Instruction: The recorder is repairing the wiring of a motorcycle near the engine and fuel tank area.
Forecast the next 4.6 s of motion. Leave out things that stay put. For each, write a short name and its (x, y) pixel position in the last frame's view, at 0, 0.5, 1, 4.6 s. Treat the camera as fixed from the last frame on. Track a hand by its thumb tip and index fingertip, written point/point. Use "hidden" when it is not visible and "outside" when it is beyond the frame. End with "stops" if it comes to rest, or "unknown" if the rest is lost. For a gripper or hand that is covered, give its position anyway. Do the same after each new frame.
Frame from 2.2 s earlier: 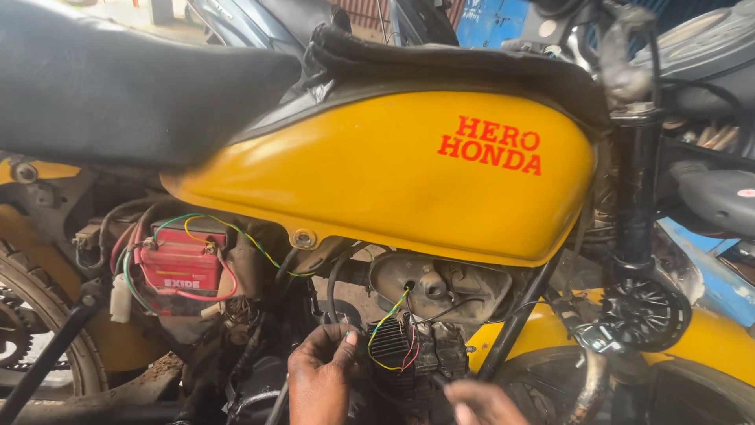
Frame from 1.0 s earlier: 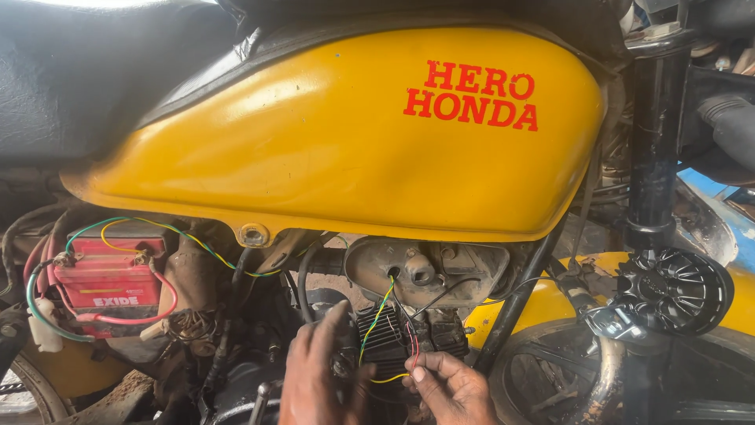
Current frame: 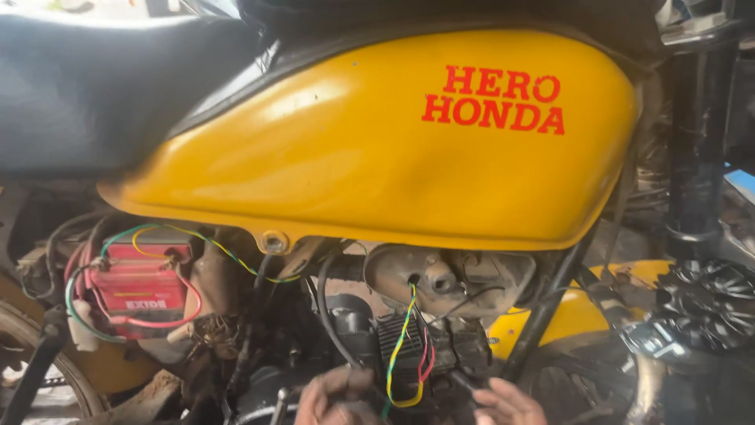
green and yellow twisted wire: (398, 348) (384, 340) (376, 335) (374, 312)
thin red and black wire: (428, 355) (423, 340) (428, 341) (412, 331)
left hand: (361, 408)/(355, 405) (382, 411)/(384, 385) (380, 397)/(376, 381) (356, 328)/(366, 338)
right hand: (481, 408)/(499, 380) (423, 363)/(417, 355) (425, 363)/(423, 358) unknown

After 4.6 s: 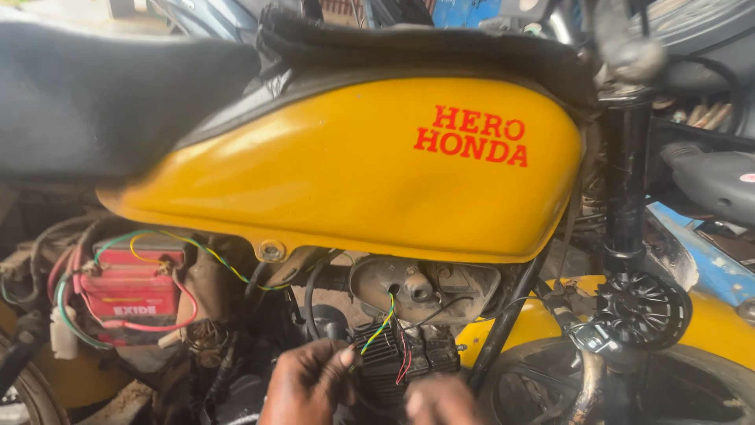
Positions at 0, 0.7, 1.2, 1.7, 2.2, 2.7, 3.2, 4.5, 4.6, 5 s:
green and yellow twisted wire: (372, 339) (392, 335) (417, 337) (414, 331) (412, 338) (417, 342) (408, 334) stops
left hand: (351, 355)/(360, 365) (386, 358)/(389, 363) (428, 367)/(430, 362) (430, 372)/(432, 372) (425, 380)/(431, 366) (424, 384)/(429, 378) (414, 380)/(423, 371) (403, 386)/(417, 375) (403, 387)/(415, 375) (399, 388)/(408, 376)

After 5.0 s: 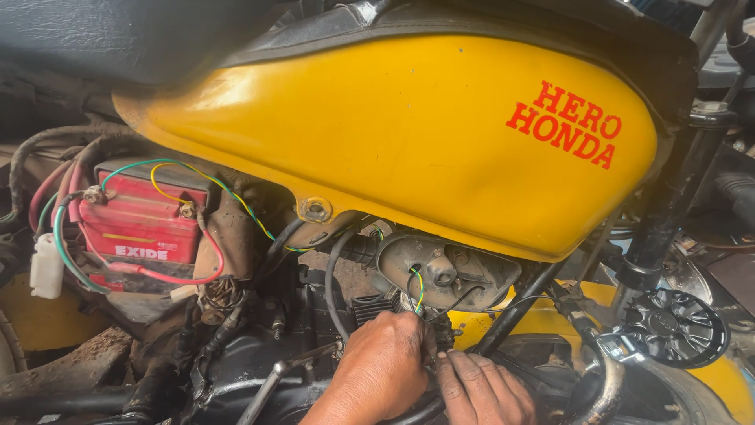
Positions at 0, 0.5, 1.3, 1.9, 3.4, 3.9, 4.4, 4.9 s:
left hand: (410, 365)/(420, 352) (427, 372)/(437, 356) (433, 372)/(437, 353) (425, 365)/(438, 354) (431, 361)/(436, 354) (419, 360)/(433, 353) (424, 360)/(435, 352) (424, 359)/(440, 351)
right hand: (451, 373)/(446, 353) (458, 376)/(463, 361) (442, 366)/(442, 362) (452, 370)/(461, 363) (455, 376)/(467, 354) (451, 381)/(456, 356) (452, 379)/(470, 362) (465, 369)/(462, 355)

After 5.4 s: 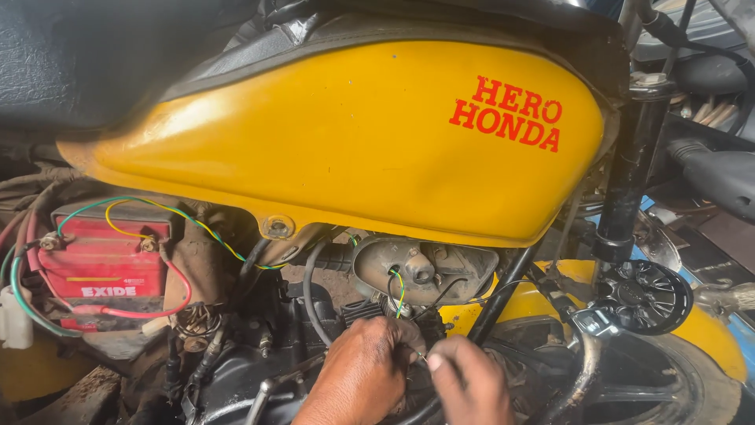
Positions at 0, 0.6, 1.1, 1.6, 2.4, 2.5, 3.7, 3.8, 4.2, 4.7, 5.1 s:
left hand: (399, 363)/(416, 348) (409, 353)/(419, 341) (420, 361)/(418, 353) (413, 362)/(417, 357) (413, 357)/(420, 351) (419, 357)/(420, 354) (423, 343)/(418, 348) stops
right hand: (433, 369)/(433, 365) (449, 360)/(445, 346) (445, 353)/(441, 353) (440, 362)/(437, 347) (453, 354)/(445, 334) (454, 365)/(441, 340) (457, 359)/(444, 328) (452, 366)/(440, 333) stops

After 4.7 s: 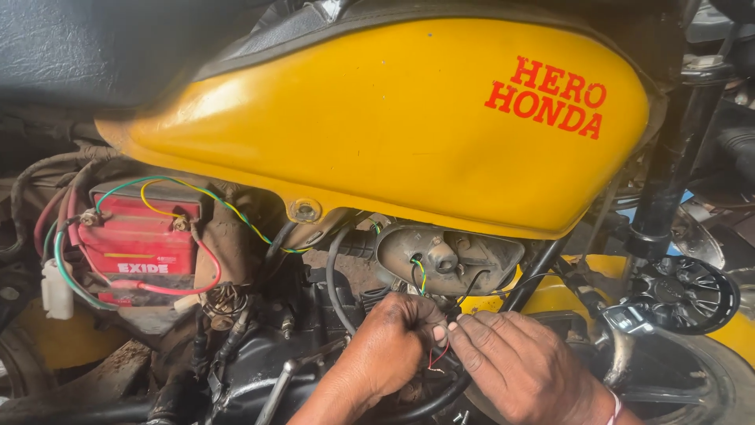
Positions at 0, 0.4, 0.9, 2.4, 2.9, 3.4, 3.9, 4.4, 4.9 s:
green and yellow twisted wire: (423, 286) (427, 286) (430, 284) (430, 280) (427, 278) (430, 280) (433, 281) (436, 284) (439, 284)
left hand: (443, 331)/(444, 340) (443, 330)/(443, 336) (444, 331)/(441, 329) (451, 326)/(447, 328) (449, 333)/(445, 334) (446, 331)/(444, 325) (445, 315)/(439, 323) (436, 322)/(435, 323) (446, 320)/(441, 333)
right hand: (472, 356)/(460, 323) (474, 356)/(461, 325) (465, 342)/(461, 331) (468, 327)/(469, 321) (472, 328)/(476, 314) (468, 333)/(467, 322) (469, 318)/(462, 313) (468, 319)/(463, 310) (468, 323)/(476, 309)

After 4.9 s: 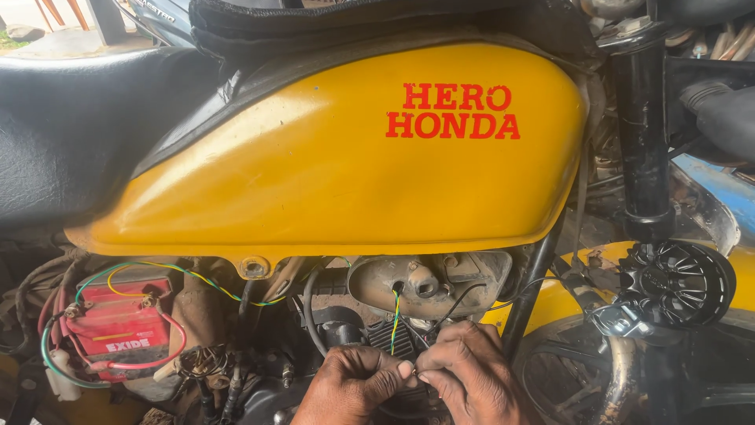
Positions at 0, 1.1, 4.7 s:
green and yellow twisted wire: (394, 333) (388, 330) (349, 357)
left hand: (407, 370)/(407, 384) (395, 381)/(398, 375) outside/(367, 414)
right hand: (427, 372)/(427, 358) (424, 369)/(423, 359) (425, 388)/(413, 371)

